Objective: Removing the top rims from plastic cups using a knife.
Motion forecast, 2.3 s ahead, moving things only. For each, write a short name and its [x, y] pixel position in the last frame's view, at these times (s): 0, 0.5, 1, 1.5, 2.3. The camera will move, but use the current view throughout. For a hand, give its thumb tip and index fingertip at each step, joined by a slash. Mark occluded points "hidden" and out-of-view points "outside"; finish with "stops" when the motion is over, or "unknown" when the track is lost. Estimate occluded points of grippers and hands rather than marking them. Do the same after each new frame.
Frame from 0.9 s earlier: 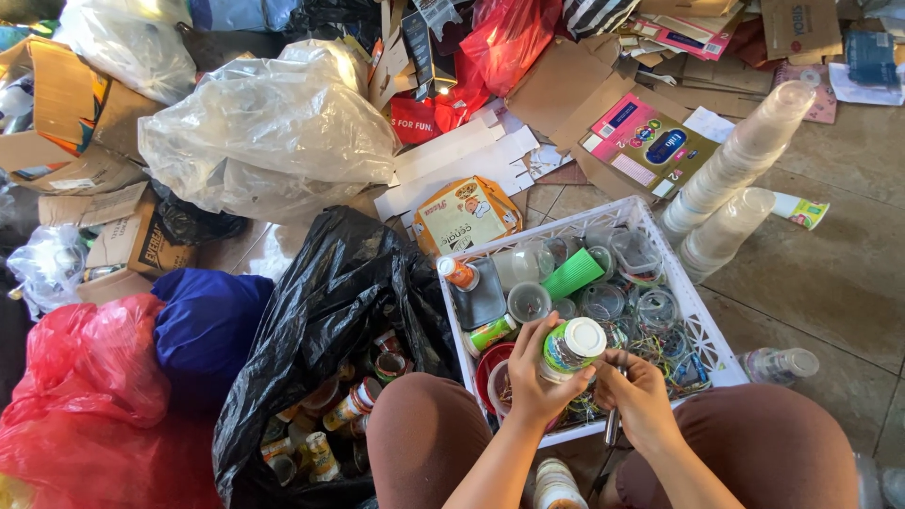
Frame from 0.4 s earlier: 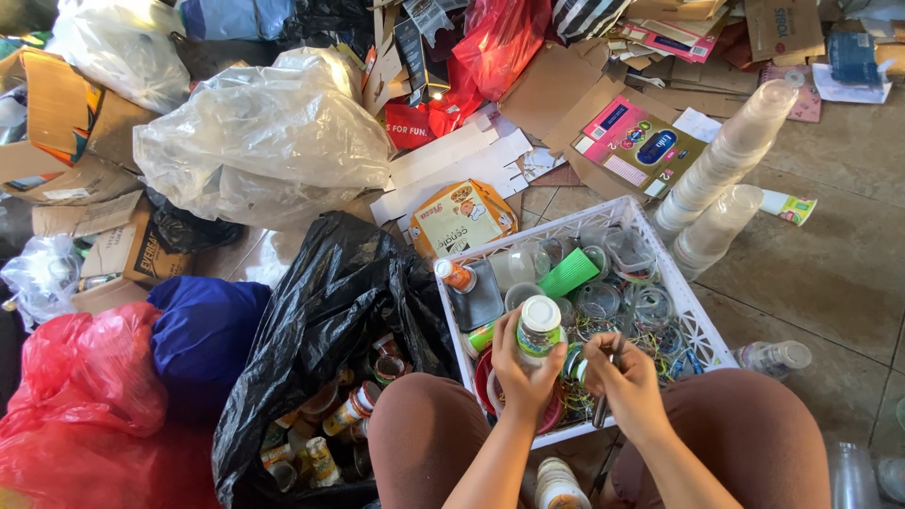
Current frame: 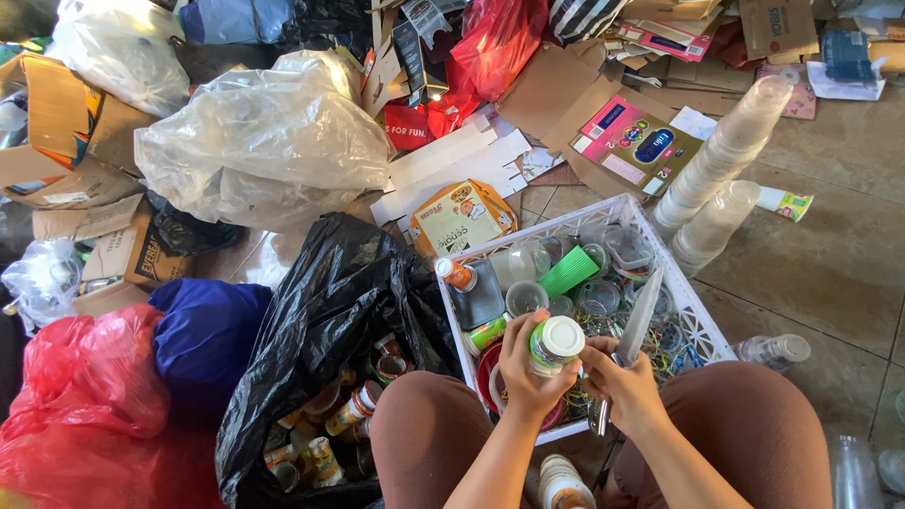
green-labelled plastic cup: [554, 346] [563, 342] [518, 330] [520, 313] [580, 345]
steel kitchen knife: [626, 349] [619, 345] [626, 350] [595, 352] [657, 349]
left hand: [578, 358]/[545, 313] [584, 352]/[544, 314] [542, 342]/[515, 314] [499, 321]/[525, 304] [547, 336]/[594, 335]
right hand: [587, 351]/[584, 348] [589, 346]/[586, 343] [585, 346]/[587, 351] [596, 360]/[579, 339] [630, 330]/[615, 336]

